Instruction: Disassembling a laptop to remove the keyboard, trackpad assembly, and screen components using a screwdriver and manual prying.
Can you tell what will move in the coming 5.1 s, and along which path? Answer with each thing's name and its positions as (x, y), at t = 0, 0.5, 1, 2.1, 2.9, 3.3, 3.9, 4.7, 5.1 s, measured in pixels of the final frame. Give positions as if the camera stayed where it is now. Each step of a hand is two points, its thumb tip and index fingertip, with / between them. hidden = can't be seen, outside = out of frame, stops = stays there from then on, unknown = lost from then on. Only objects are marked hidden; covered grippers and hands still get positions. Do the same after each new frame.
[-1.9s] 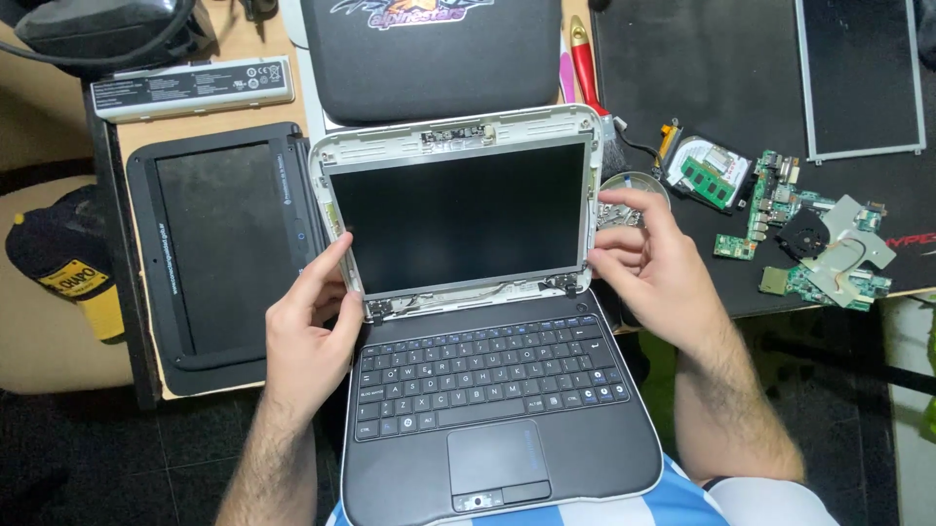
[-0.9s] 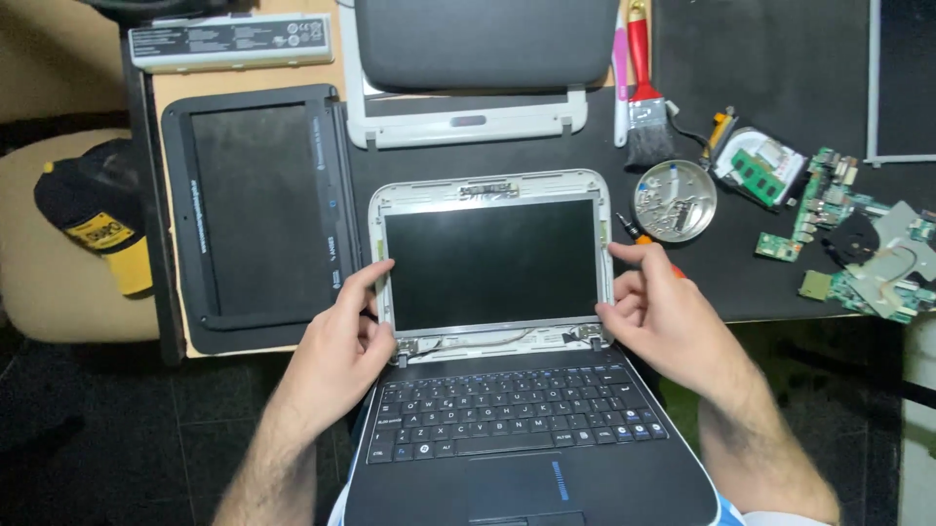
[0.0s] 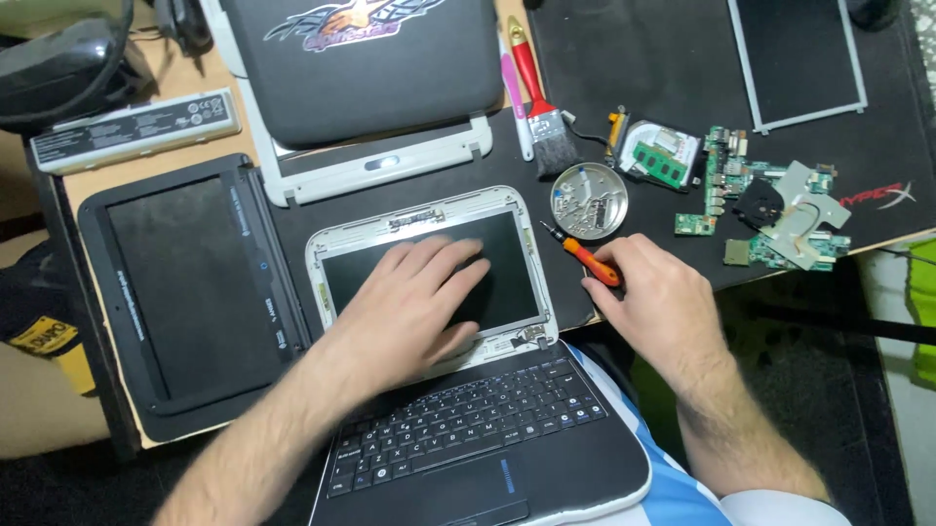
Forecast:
red and orange screwdriver: (588, 260) (650, 179) (616, 176) (544, 194) (547, 201) (561, 194) (552, 191) hidden hidden
left hand: (471, 328)/(483, 264) (520, 300)/(505, 228) (522, 289)/(509, 226) (494, 226)/(498, 215) (496, 226)/(496, 221) (496, 229)/(493, 211) (504, 248)/(508, 226) (508, 253)/(511, 223) (507, 256)/(509, 225)
right hand: (588, 286)/(604, 265) (664, 176)/(668, 163) (607, 170)/(629, 162) (550, 195)/(565, 176) (554, 207)/(569, 184) (571, 201)/(585, 177) (540, 185)/(562, 171) (536, 198)/(534, 193) (529, 196)/(554, 192)

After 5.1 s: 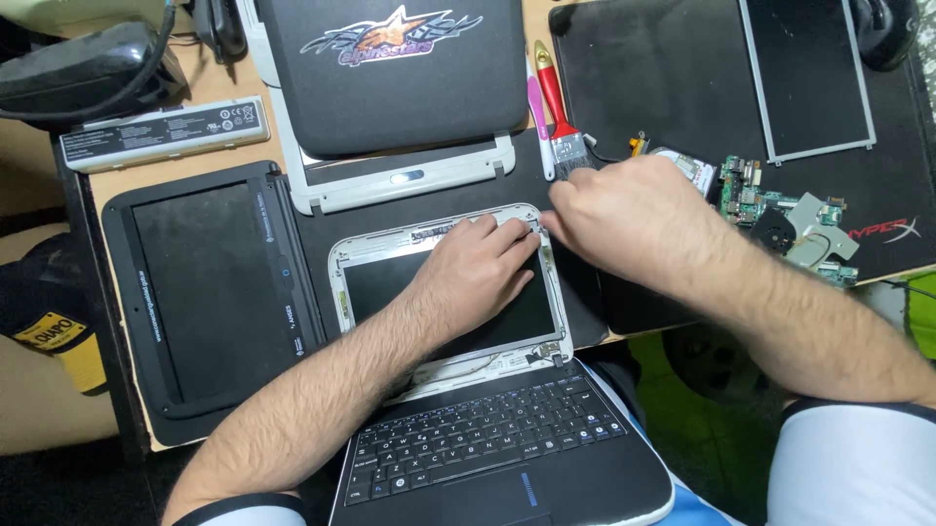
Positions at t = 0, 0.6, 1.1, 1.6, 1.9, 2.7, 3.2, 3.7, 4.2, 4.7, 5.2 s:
open black and white laptop: (468, 367) (470, 368) (469, 367) (468, 365) (466, 364) (472, 365) (470, 366) (471, 366) (471, 364) (442, 385) (436, 381)
red and orange screwdriver: hidden hidden hidden hidden (675, 203) (665, 232) (681, 229) (683, 226) (695, 242) (470, 272) (366, 320)
left hand: (528, 271)/(531, 240) (528, 272)/(532, 240) (528, 270)/(531, 241) (529, 272)/(534, 236) (536, 274)/(540, 228) (534, 276)/(539, 229) (533, 276)/(538, 229) (534, 276)/(538, 230) (504, 286)/(521, 239) (340, 379)/(339, 376) (332, 404)/(348, 393)
right hand: (557, 213)/(581, 211) (556, 216)/(568, 205) (564, 219)/(564, 214) (568, 221)/(568, 214) (643, 196)/(658, 192) (646, 215)/(655, 222) (669, 210)/(672, 219) (674, 204)/(676, 216) (697, 224)/(691, 231) (471, 264)/(466, 258) (358, 347)/(351, 310)

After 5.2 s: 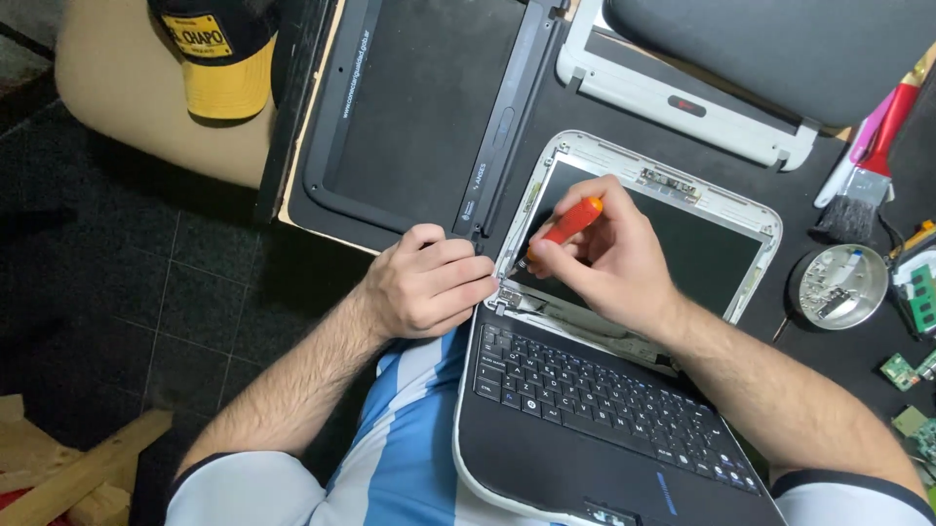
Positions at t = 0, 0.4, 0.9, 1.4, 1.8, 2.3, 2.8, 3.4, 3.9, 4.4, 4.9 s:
red and orange screwdriver: (563, 231) (553, 231) (556, 229) (555, 236) (551, 245) hidden hidden hidden hidden (546, 282) (742, 397)
left hand: (482, 288)/(496, 287) (485, 293)/(493, 289) (489, 291)/(504, 285) (482, 290)/(497, 285) (483, 289)/(496, 285) (487, 286)/(472, 284) (490, 286)/(474, 285) (493, 288)/(475, 285) (487, 288)/(477, 291) (486, 287)/(497, 284) (500, 280)/(503, 276)
right hand: (537, 251)/(554, 212) (532, 252)/(548, 213) (532, 246)/(552, 211) (533, 252)/(552, 216) (529, 259)/(546, 225) (497, 296)/(507, 293) (499, 295)/(507, 280) (505, 298)/(507, 292) (520, 290)/(514, 289) (584, 293)/(574, 284) (705, 397)/(723, 388)

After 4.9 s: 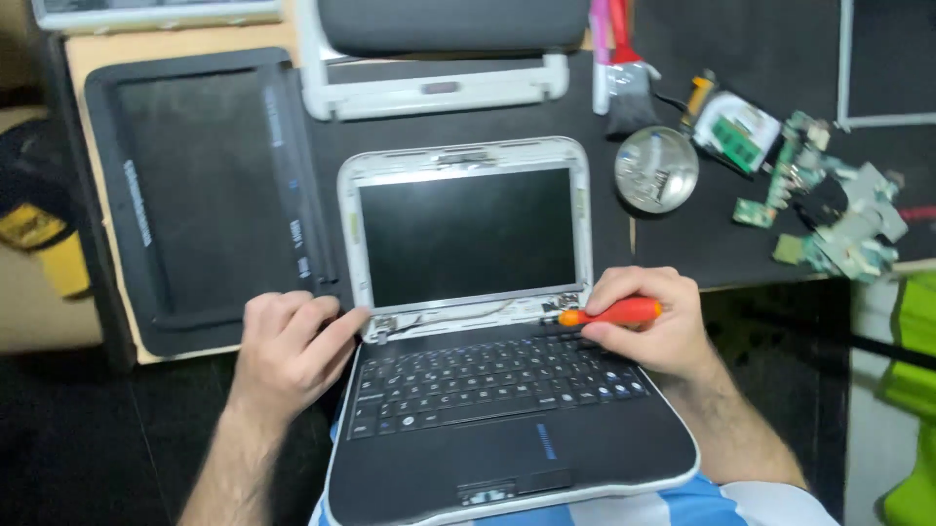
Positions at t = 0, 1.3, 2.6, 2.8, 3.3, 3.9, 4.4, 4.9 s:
open black and white laptop: (480, 330) (485, 322) (480, 313) (481, 312) (483, 310) (478, 314) stops
red and orange screwdriver: (607, 313) (724, 196) (654, 248) (655, 248) (656, 250) hidden hidden hidden
left hand: (361, 319)/(360, 314) (333, 271)/(355, 275) (569, 281)/(570, 280) (571, 283)/(569, 282) (581, 284)/(576, 278) (574, 286)/(568, 280) stops
right hand: (579, 329)/(589, 312) (703, 180)/(728, 177) (642, 241)/(659, 227) (642, 239)/(659, 226) (633, 242)/(657, 234) (612, 282)/(625, 277) (625, 300)/(622, 297) (628, 289)/(632, 292)

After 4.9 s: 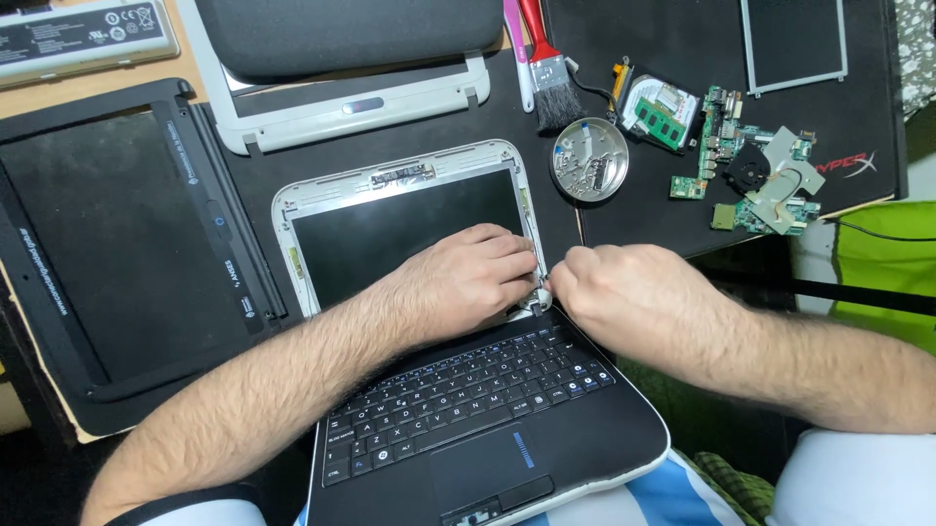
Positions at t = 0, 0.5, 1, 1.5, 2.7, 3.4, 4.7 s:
red and orange screwdriver: hidden hidden hidden (678, 188) (668, 167) (682, 171) (699, 168)
right hand: (583, 284)/(587, 286) (580, 285)/(575, 282) (587, 287)/(576, 285) (652, 182)/(659, 180) (655, 151)/(653, 164) (671, 151)/(664, 163) (696, 150)/(685, 159)

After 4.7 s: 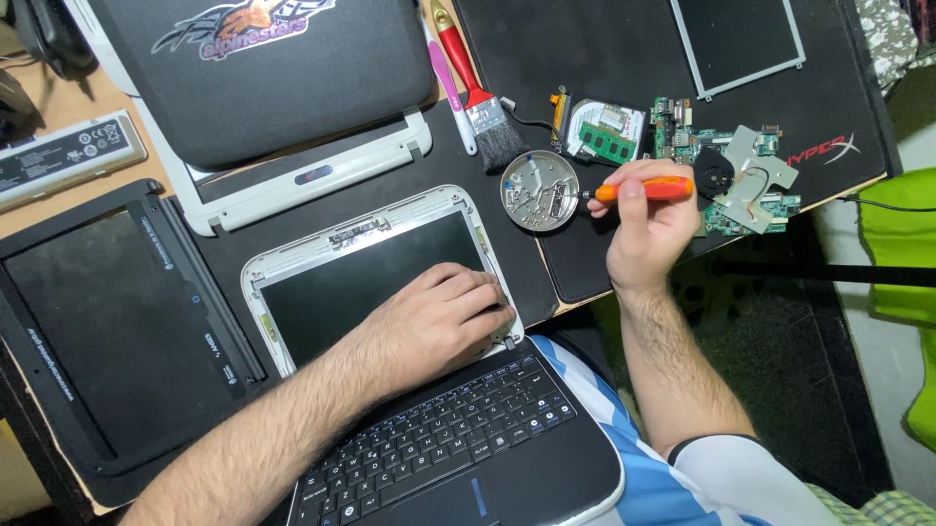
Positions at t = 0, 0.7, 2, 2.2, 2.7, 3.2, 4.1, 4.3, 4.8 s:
open black and white laptop: (414, 376) (415, 376) (396, 401) (397, 401) (402, 400) stops
red and orange screwdriver: (642, 190) (615, 193) (241, 231) (241, 230) (245, 225) (242, 242) hidden hidden hidden
left hand: (492, 333)/(498, 316) (493, 330)/(497, 317) (251, 330)/(244, 322) (254, 332)/(244, 318) (261, 333)/(250, 309) (267, 335)/(251, 312) (268, 333)/(253, 316) (273, 330)/(255, 322) (269, 331)/(255, 331)
right hand: (633, 174)/(630, 181) (599, 178)/(604, 183) (229, 260)/(225, 214) (226, 260)/(226, 213) (232, 255)/(225, 200) (229, 271)/(208, 218) (245, 295)/(216, 303) (221, 295)/(209, 299) (212, 309)/(211, 302)

